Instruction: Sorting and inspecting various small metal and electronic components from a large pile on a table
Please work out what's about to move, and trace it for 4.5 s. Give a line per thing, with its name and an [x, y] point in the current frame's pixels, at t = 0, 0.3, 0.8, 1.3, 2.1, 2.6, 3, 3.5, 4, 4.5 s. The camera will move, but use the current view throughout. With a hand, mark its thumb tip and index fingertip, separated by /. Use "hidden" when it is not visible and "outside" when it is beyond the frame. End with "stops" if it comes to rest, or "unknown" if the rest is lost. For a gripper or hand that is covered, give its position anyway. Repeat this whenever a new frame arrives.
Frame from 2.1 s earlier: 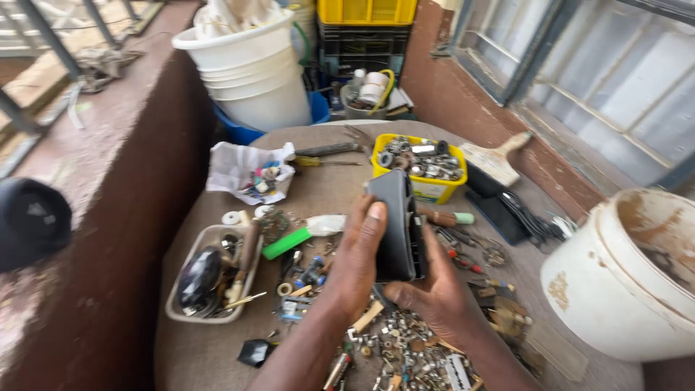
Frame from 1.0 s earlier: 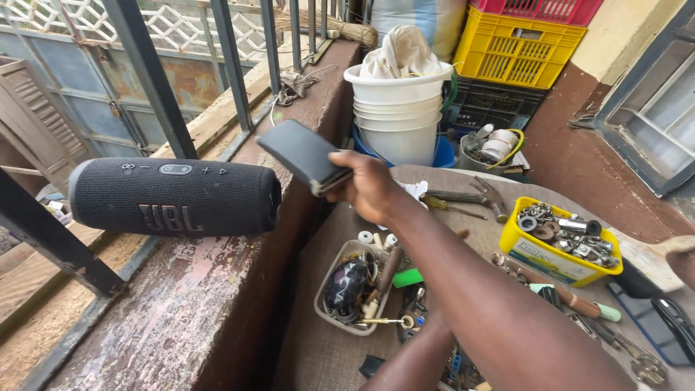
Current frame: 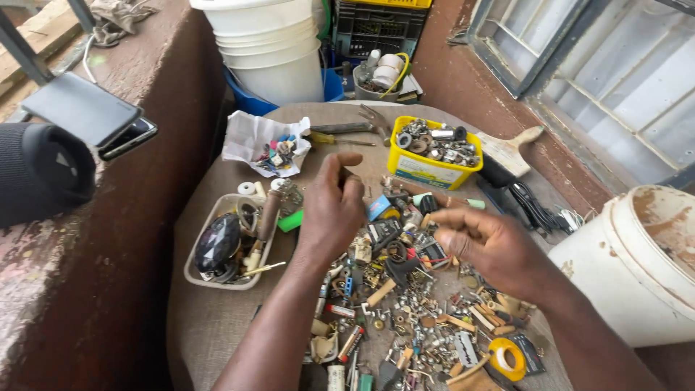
small flat silver metal piece: hidden hidden hidden hidden hidden hidden hidden [394, 248] [404, 253] [413, 251]
left hand: [354, 185]/[362, 162] [390, 230]/[395, 225] [404, 290]/[402, 267] [379, 235]/[372, 212] [418, 258]/[422, 255] [407, 239]/[406, 229] [396, 229]/[408, 229] [392, 233]/[413, 231] [405, 240]/[417, 225] [415, 246]/[428, 228]
right hand: [440, 232]/[426, 214] [458, 257]/[444, 241] [457, 263]/[437, 239] [414, 276]/[413, 271] [447, 243]/[443, 240] [464, 234]/[453, 232] [423, 271]/[407, 260] [425, 267]/[421, 265] [421, 254]/[411, 245] [424, 250]/[422, 239]

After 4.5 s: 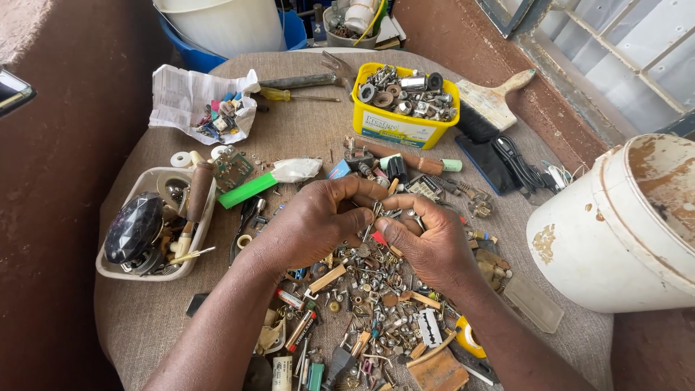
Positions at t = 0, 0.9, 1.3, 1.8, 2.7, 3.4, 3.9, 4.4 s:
small flat silver metal piece: [370, 225] [387, 220] [388, 232] [351, 209] [343, 218] [340, 218] [323, 191] hidden
left hand: [371, 219]/[387, 198] [386, 232]/[394, 210] [390, 230]/[408, 209] [354, 200]/[364, 185] [343, 209]/[359, 200] [345, 205]/[359, 194] [333, 191]/[348, 166] [311, 183]/[336, 163]
right hand: [383, 224]/[382, 210] [396, 217]/[391, 208] [407, 228]/[401, 209] [415, 229]/[407, 215] [422, 246]/[416, 249] [452, 182]/[409, 210] [435, 226]/[406, 209] [434, 167]/[414, 164]

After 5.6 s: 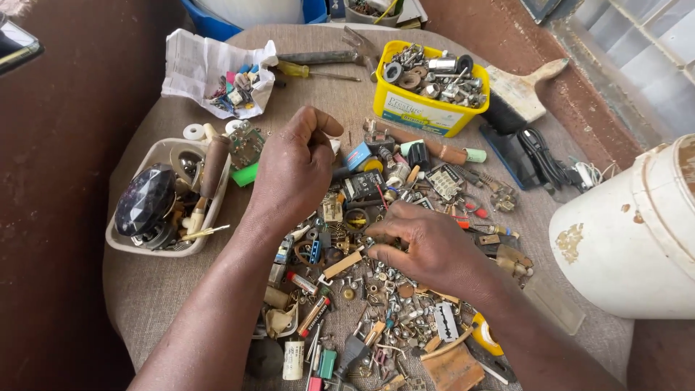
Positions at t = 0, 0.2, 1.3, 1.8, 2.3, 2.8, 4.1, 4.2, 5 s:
small silver screw: hidden [368, 241] [419, 218] hidden hidden hidden hidden hidden hidden
flat black phone with blue edge: [510, 159] [510, 159] [510, 159] [510, 159] [507, 136] [501, 142] stops
left hand: [316, 150]/[338, 134] [319, 151]/[343, 136] [342, 173]/[366, 160] [354, 187]/[378, 180] [359, 181]/[379, 182] stops
right hand: [375, 247]/[369, 232] [376, 242]/[372, 235] [424, 214]/[412, 210] [457, 177]/[452, 169] [487, 143]/[522, 145] [482, 148]/[524, 152] [484, 154]/[527, 144] [483, 154]/[526, 145] [483, 154]/[518, 151]

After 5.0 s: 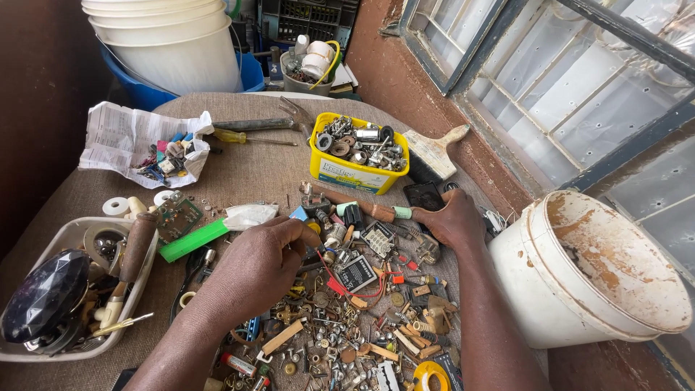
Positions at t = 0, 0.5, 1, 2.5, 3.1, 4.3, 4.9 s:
flat black phone with blue edge: [425, 200] [420, 213] [427, 219] stops
handful of small brass parts: hidden hidden hidden [391, 276] hidden [367, 275] [362, 270]
right hand: [409, 211]/[438, 206] [419, 198]/[426, 194] [351, 317]/[341, 310] [383, 262]/[364, 263] [370, 290]/[368, 290] [381, 238]/[342, 251] [356, 257]/[338, 246]

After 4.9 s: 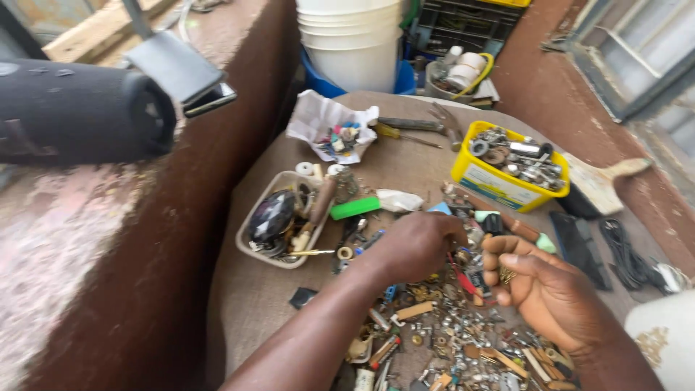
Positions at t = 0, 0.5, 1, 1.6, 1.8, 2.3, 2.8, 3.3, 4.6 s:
handful of small brass parts: [506, 276] [457, 234] [342, 192] hidden hidden hidden hidden hidden hidden
left hand: [440, 247]/[461, 245] [438, 239]/[438, 232] [406, 207]/[412, 202] [356, 193]/[369, 187] [347, 193]/[364, 186] [439, 247]/[476, 240] [440, 253]/[474, 250] [447, 255]/[469, 254] [276, 214]/[269, 180]
right hand: [504, 261]/[484, 246] [464, 208]/[433, 210] [350, 134]/[328, 165] [314, 135]/[300, 172] [316, 132]/[299, 167] [528, 240]/[514, 229] [490, 255]/[480, 242] [483, 256]/[475, 243] [419, 239]/[411, 231]

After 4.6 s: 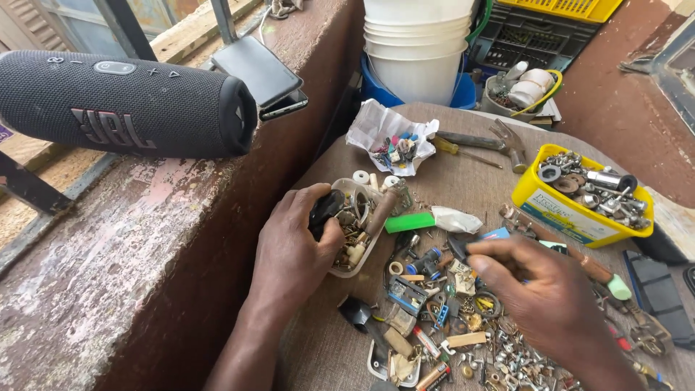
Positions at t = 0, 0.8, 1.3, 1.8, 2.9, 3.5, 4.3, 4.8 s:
black faceted oval knob: [325, 212] [297, 207] [298, 210] [298, 207] [295, 207] [295, 207] stops
left hand: [333, 221]/[329, 186] [299, 221]/[282, 187] [299, 220]/[285, 187] [299, 220]/[284, 184] [293, 220]/[281, 185] [292, 218]/[281, 183] [297, 216]/[287, 183] [298, 215]/[287, 181]
right hand: [478, 264]/[469, 254] [355, 223]/[346, 231] [349, 224]/[351, 226] [358, 222]/[353, 225] [362, 218]/[354, 223] [359, 212]/[360, 211] [355, 226]/[348, 228] [352, 224]/[347, 226]

